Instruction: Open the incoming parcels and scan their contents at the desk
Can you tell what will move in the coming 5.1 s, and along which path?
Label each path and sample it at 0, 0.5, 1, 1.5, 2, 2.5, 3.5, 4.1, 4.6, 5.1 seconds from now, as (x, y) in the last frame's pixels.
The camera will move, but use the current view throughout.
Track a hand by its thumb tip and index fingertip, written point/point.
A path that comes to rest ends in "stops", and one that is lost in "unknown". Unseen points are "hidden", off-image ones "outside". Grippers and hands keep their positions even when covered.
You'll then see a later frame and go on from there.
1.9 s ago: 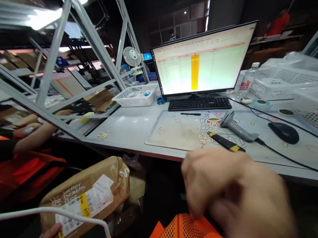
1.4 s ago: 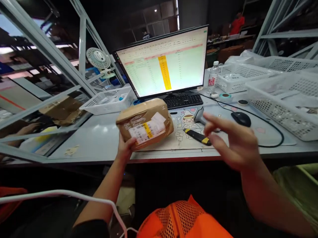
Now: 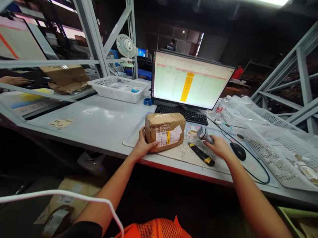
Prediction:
brown cardboard parcel: (165, 132) (163, 133) (162, 133) (163, 133) (170, 131) (164, 133) (155, 125) (162, 136) stops
grey barcode scanner: (204, 136) (211, 130) (216, 138) stops
black and yellow utility knife: (201, 154) (201, 154) (201, 154) (201, 154) (196, 147) (201, 146) (206, 160) (207, 138) (208, 138) (206, 147)
left hand: (159, 142)/(146, 127) (156, 140)/(144, 127) (156, 140)/(144, 127) (156, 139)/(144, 127) (163, 139)/(150, 123) (156, 144)/(164, 121) (153, 138)/(142, 114) (155, 150)/(142, 130) (156, 150)/(144, 130) (153, 150)/(145, 134)
right hand: (205, 142)/(207, 140) (207, 128)/(211, 125) (192, 125)/(197, 120) (191, 124)/(192, 118) (199, 150)/(197, 146) (198, 135)/(191, 132) (201, 147)/(195, 143) (190, 123)/(194, 131) (189, 123)/(197, 131) (188, 134)/(193, 143)

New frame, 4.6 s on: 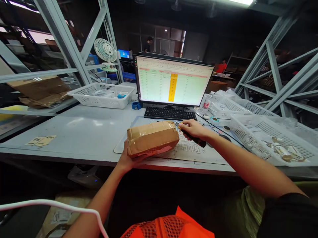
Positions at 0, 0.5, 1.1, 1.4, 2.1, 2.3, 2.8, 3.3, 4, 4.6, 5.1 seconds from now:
brown cardboard parcel: (153, 139) (154, 140) (157, 139) (160, 138) (160, 139) (161, 138) (162, 142) (159, 144) (157, 146) (157, 147) (156, 142)
black and yellow utility knife: (193, 136) (192, 144) (154, 128) (158, 129) (164, 131) (184, 132) (190, 145) (187, 147) stops
left hand: (147, 154)/(134, 136) (145, 154)/(135, 140) (148, 153)/(139, 133) (149, 152)/(141, 132) (151, 152)/(143, 132) (149, 151)/(141, 132) (145, 153)/(143, 133) (164, 149)/(161, 129) (165, 144)/(161, 139) (166, 134)/(160, 133) (152, 152)/(143, 149)
right hand: (175, 124)/(184, 130) (174, 135)/(181, 142) (159, 129)/(159, 130) (163, 129)/(164, 131) (170, 131)/(168, 131) (188, 131)/(187, 131) (190, 142)/(189, 139) (164, 133)/(161, 127) (162, 134)/(161, 131) (163, 124)/(169, 129) (163, 119)/(168, 126)

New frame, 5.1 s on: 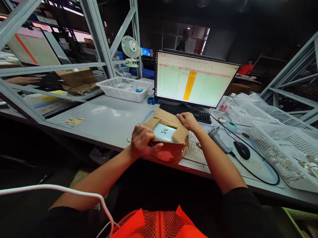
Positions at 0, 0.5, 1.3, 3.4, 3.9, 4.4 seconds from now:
light blue product box: (164, 133) (164, 139) hidden hidden hidden (156, 124)
left hand: (163, 145)/(154, 142) (161, 142)/(169, 129) unknown
right hand: (176, 116)/(181, 123) (174, 114)/(180, 120) (203, 158)/(198, 135) unknown

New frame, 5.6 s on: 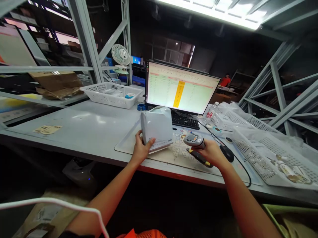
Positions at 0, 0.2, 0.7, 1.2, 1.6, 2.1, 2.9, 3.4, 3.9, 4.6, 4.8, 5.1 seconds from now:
grey barcode scanner: (195, 141) (203, 137) (210, 144) stops
light blue product box: (157, 130) (141, 127) (139, 130) (139, 129) (131, 138) (136, 136) stops
left hand: (153, 137)/(141, 130) (140, 139)/(125, 130) (140, 143)/(123, 133) (139, 142)/(123, 133) (133, 148)/(125, 138) (131, 138)/(118, 122) (134, 142)/(124, 139) (133, 143)/(123, 139) stops
right hand: (193, 148)/(195, 145) (201, 141)/(203, 139) (189, 130)/(192, 127) (180, 124)/(183, 122) (151, 140)/(149, 127) (227, 147)/(229, 142) (224, 150)/(224, 146) stops

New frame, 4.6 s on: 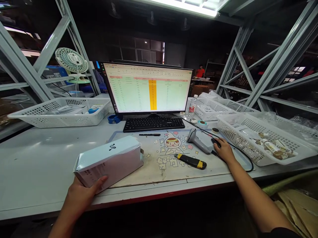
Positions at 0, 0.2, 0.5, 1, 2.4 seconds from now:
light blue product box: (109, 163) (109, 163) (110, 163) (112, 163) (124, 182)
right hand: (215, 143)/(214, 139) (215, 143)/(213, 138) (215, 143)/(213, 138) (214, 143)/(213, 139) (203, 168)/(199, 144)

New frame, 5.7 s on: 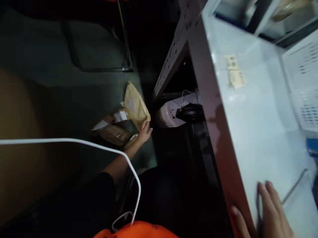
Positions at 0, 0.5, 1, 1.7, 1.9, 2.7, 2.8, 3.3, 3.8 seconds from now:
yellow padded envelope: (136, 107) hidden outside outside outside outside outside outside outside

